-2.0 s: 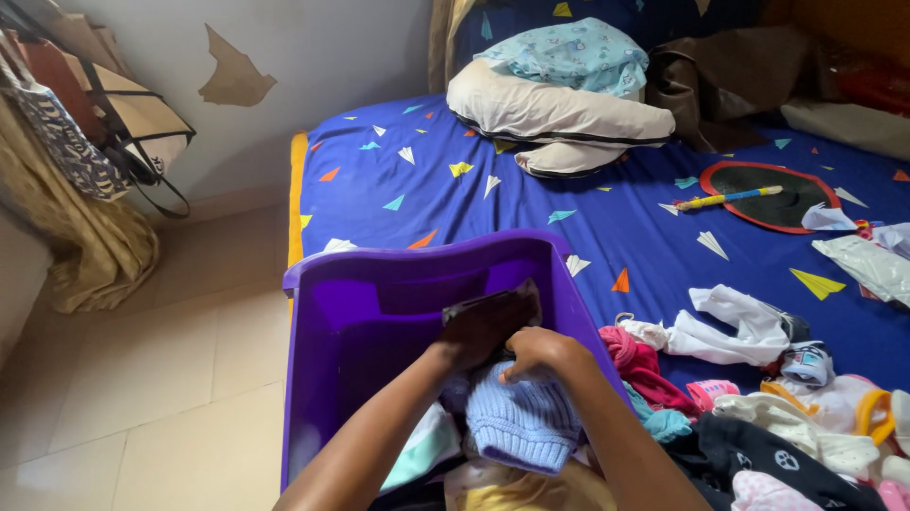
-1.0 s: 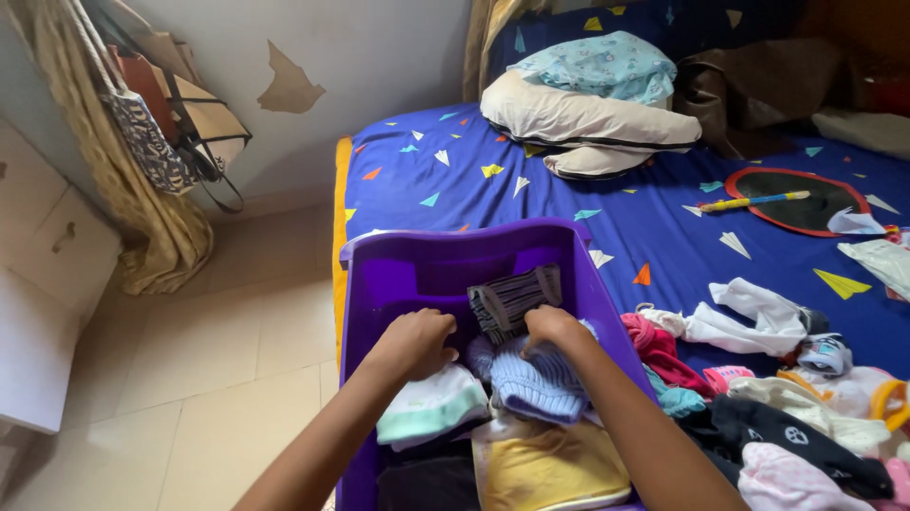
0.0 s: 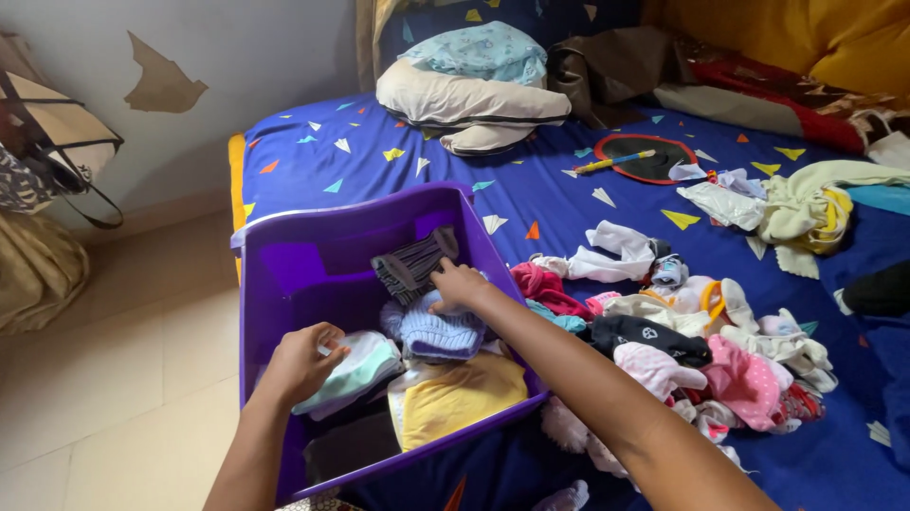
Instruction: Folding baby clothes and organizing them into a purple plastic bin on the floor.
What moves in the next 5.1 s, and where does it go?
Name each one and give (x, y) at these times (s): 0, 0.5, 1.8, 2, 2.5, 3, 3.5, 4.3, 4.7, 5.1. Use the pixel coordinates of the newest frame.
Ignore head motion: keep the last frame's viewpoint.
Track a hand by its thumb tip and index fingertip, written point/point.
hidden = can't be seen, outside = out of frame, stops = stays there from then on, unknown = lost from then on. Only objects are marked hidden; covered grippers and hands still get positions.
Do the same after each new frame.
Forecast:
white baby tights: (616, 255) (616, 255) (593, 208) (621, 209) (605, 334) (596, 319) (596, 302) (644, 343) (651, 350) (614, 306)
light blue knitted baby hat: (438, 329) (446, 309) stops
left hand: (348, 350)/(341, 336) (354, 345)/(345, 331) (530, 297)/(526, 208) (576, 292)/(572, 247) (579, 294)/(564, 269) (556, 290)/(571, 274) (657, 324)/(653, 311) (649, 429)/(655, 372) (618, 372)/(622, 343) (571, 272)/(564, 270)
right hand: (432, 315)/(434, 279) (489, 191)/(493, 194) (617, 66)/(632, 72) (675, 77)/(676, 80) (613, 325)/(626, 282) (640, 311)/(639, 307) (628, 332)/(609, 319) (619, 357)/(607, 347) (599, 360)/(591, 344) (610, 345)/(602, 323)

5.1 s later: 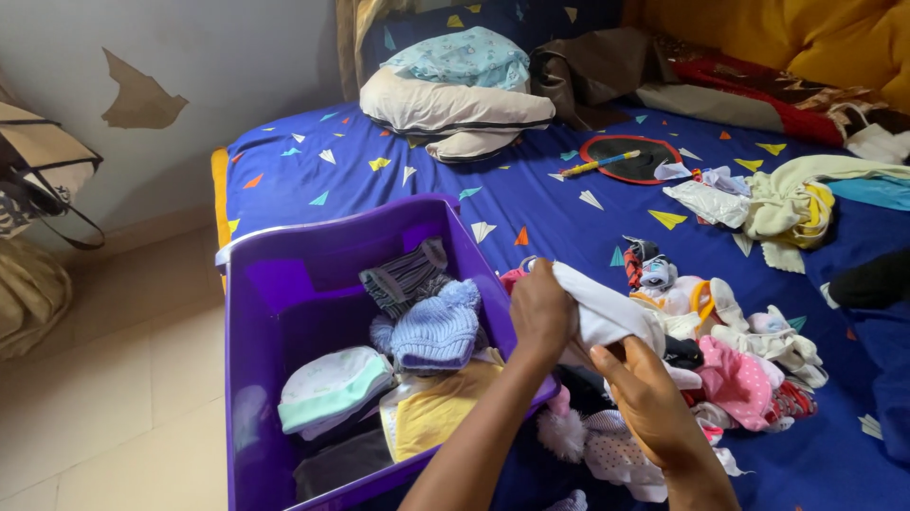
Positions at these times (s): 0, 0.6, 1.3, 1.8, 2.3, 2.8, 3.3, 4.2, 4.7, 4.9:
white baby tights: (604, 312) (641, 324) (638, 347) (567, 358) (592, 348) (587, 336) (599, 332) (611, 322) (617, 329) (621, 353)
left hand: (560, 280)/(553, 278) (533, 277)/(526, 273) (536, 281)/(528, 277) (545, 280)/(538, 279) (574, 292)/(564, 275) (587, 311)/(590, 282) (577, 302)/(583, 303) (589, 314)/(575, 281) (608, 316)/(600, 295) (618, 311)/(632, 302)
right hand: (600, 353)/(593, 331) (712, 348)/(732, 333) (834, 402)/(841, 398) unknown

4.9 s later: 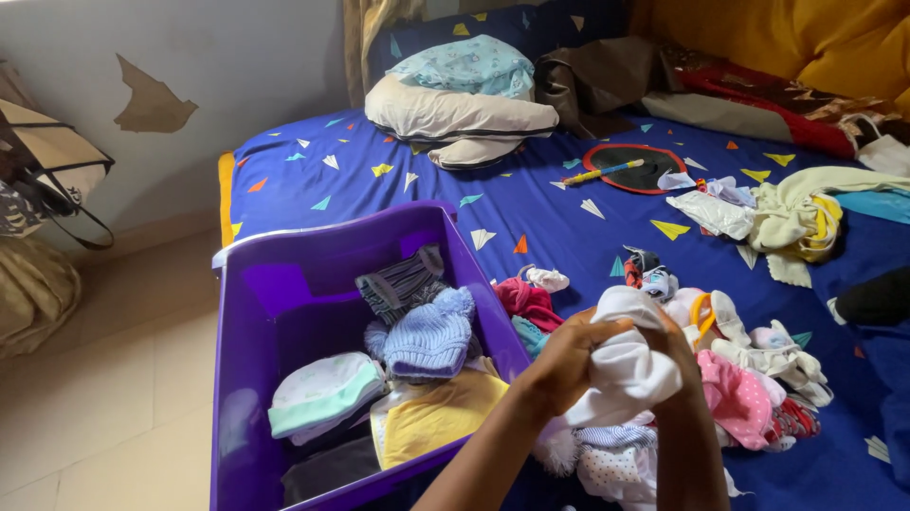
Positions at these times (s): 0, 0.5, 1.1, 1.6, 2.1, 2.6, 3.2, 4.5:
white baby tights: (626, 362) (611, 323) (608, 294) (580, 316) (573, 316) (609, 288) (596, 302) (624, 246)
left hand: (623, 320)/(636, 311) (606, 302)/(603, 290) (533, 230)/(559, 251) (583, 263)/(588, 268) (566, 266)/(551, 259) (515, 222)/(534, 239) (621, 260)/(624, 215) (594, 197)/(600, 197)
right hand: (650, 317)/(647, 291) (694, 315)/(693, 303) (773, 329)/(782, 310) (604, 262)/(591, 245) (594, 263)/(581, 250) (677, 226)/(657, 230) (655, 229)/(634, 188) (702, 182)/(725, 184)

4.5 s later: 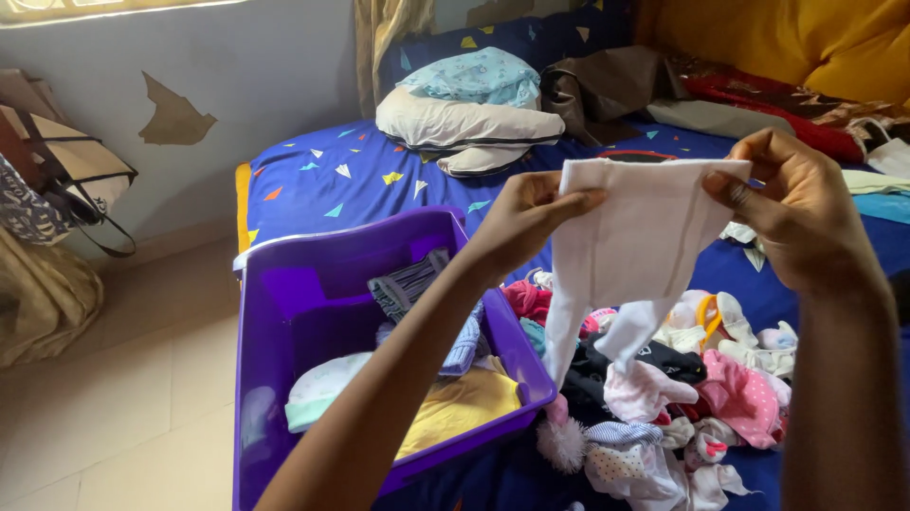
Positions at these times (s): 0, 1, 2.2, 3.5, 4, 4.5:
white baby tights: (626, 248) (646, 223) (626, 245) (546, 246) (575, 304) (598, 301)
left hand: (595, 199)/(601, 199) (661, 152)/(669, 118) (588, 139)/(586, 153) (481, 167)/(479, 177) (464, 268)/(500, 233) (532, 305)/(565, 230)
right hand: (705, 183)/(728, 185) (711, 117)/(718, 123) (683, 176)/(715, 167) (630, 356)/(623, 332) (706, 329)/(710, 324) (671, 318)/(702, 291)

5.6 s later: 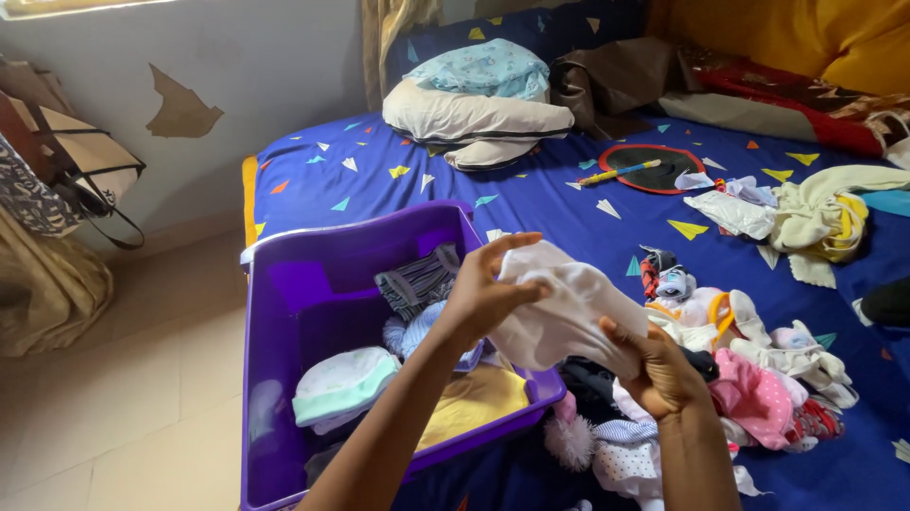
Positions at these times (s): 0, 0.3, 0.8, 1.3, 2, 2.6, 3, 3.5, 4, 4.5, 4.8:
white baby tights: (566, 309) (555, 308) (389, 248) (333, 281) (325, 292) (333, 302) (333, 302) (306, 303) stops
black patterned baby tights: (590, 380) (590, 380) (590, 380) (590, 380) (590, 380) (590, 380) (590, 380) (633, 344) (580, 324) (651, 260) (595, 324)
left hand: (549, 287)/(540, 234) (526, 311)/(507, 288) (383, 246)/(387, 245) (312, 281)/(307, 279) (348, 328)/(349, 334) (351, 329)/(345, 300) (338, 318)/(328, 319) (380, 287)/(371, 276) (569, 329)/(566, 289) (606, 306)/(604, 316) (608, 264)/(621, 284)
right hand: (612, 325)/(602, 315) (621, 319)/(613, 299) (466, 234)/(469, 224) (370, 278)/(372, 261) (368, 305)/(358, 297) (376, 320)/(379, 323) (362, 328)/(351, 315) (586, 349)/(591, 325) (608, 325)/(607, 313) (713, 210)/(725, 200) (668, 306)/(645, 296)

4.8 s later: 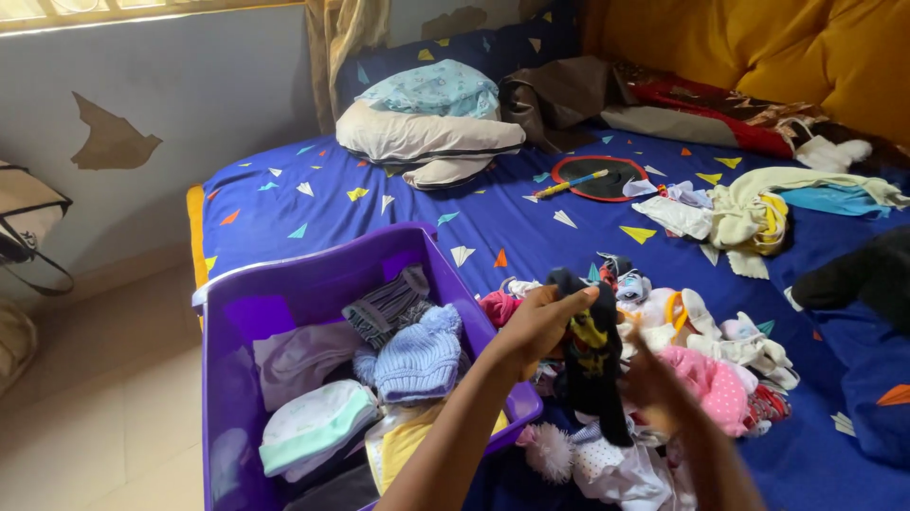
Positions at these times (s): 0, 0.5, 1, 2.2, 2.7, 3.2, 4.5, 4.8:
black patterned baby tights: (590, 348) (561, 312) (535, 297) (591, 359) (588, 378) (581, 368) (575, 265) (600, 231)
left hand: (596, 289)/(607, 306) (577, 269)/(565, 270) (557, 233)/(544, 201) (551, 386)/(542, 355) (578, 484)/(575, 434) (568, 467)/(586, 428) (609, 221)/(607, 194) (573, 210)/(564, 171)
right hand: (647, 321)/(624, 312) (535, 377)/(538, 353) (550, 386)/(548, 332) (670, 402)/(666, 384) (623, 399)/(632, 377) (576, 320)/(578, 316) (615, 230)/(612, 198) (670, 189)/(672, 183)

